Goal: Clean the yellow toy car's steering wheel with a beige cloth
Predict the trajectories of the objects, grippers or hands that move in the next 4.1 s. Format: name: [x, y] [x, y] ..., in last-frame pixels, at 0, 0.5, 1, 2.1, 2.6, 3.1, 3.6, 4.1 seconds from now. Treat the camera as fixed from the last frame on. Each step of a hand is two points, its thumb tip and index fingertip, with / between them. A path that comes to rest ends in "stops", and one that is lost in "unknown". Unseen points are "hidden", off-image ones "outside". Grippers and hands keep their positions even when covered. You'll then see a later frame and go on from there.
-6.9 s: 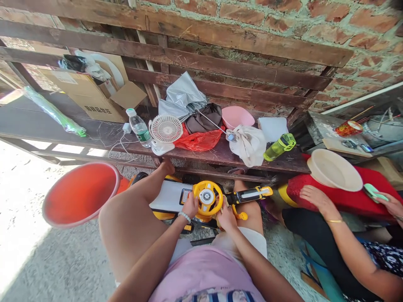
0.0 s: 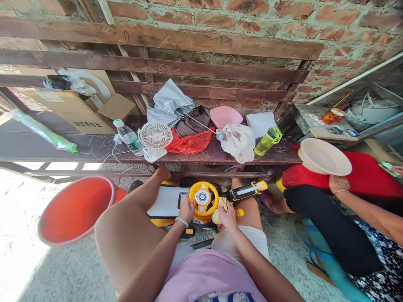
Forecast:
beige cloth: [219, 211] [213, 174] hidden hidden [222, 190] [221, 190] [218, 189] [239, 184]
right hand: [220, 205]/[218, 198] [214, 177]/[212, 172] [202, 189]/[204, 191] unknown

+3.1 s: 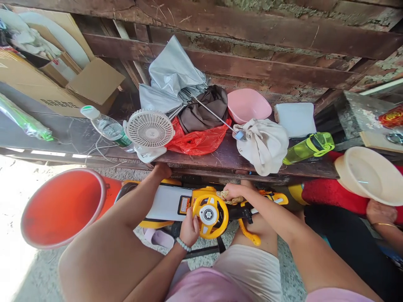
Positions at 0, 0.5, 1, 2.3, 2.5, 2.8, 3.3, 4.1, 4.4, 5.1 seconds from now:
beige cloth: [229, 198] [226, 198] [251, 193] [251, 191] [232, 194] [262, 189] [244, 192] [278, 200] [284, 201] [272, 210]
right hand: [226, 203]/[226, 200] [218, 202]/[222, 202] [245, 199]/[246, 193] [251, 193]/[254, 191] [232, 196]/[236, 195] [262, 190]/[264, 186] [241, 196]/[245, 193] [283, 193]/[284, 195] [291, 202]/[292, 196] [273, 216]/[272, 201]

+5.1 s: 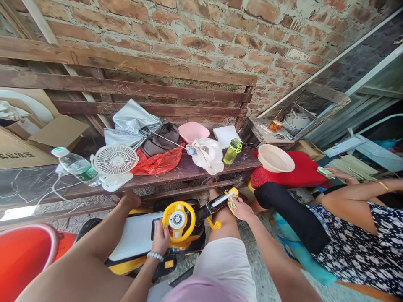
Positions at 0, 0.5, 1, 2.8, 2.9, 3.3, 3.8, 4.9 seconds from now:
beige cloth: [232, 203] [232, 201] [222, 212] [219, 212] [219, 212] [217, 213] hidden [225, 206]
right hand: [233, 208]/[231, 197] [235, 207]/[233, 196] [222, 220]/[217, 206] [221, 223]/[215, 216] unknown

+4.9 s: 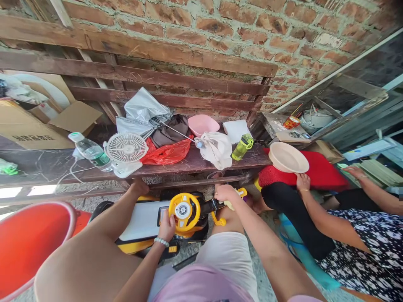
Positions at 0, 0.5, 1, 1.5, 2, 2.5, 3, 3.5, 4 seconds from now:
beige cloth: [230, 202] [238, 191] [232, 198] [243, 188] [233, 196] [220, 193] [221, 196] [223, 198] [235, 191]
right hand: [216, 196]/[218, 195] [223, 191]/[222, 188] [206, 203]/[210, 201] [240, 175]/[239, 175] [225, 191]/[227, 191] [218, 183]/[216, 184] unknown

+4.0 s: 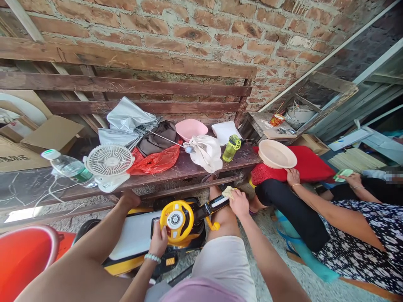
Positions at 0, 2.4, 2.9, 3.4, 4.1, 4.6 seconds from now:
beige cloth: [229, 193] [222, 212] [218, 217] [198, 237] [196, 232] [189, 230]
right hand: [230, 198]/[227, 193] [228, 200]/[227, 201] [216, 212]/[216, 209] [199, 228]/[199, 223] [181, 240]/[178, 229] [175, 246]/[167, 242]

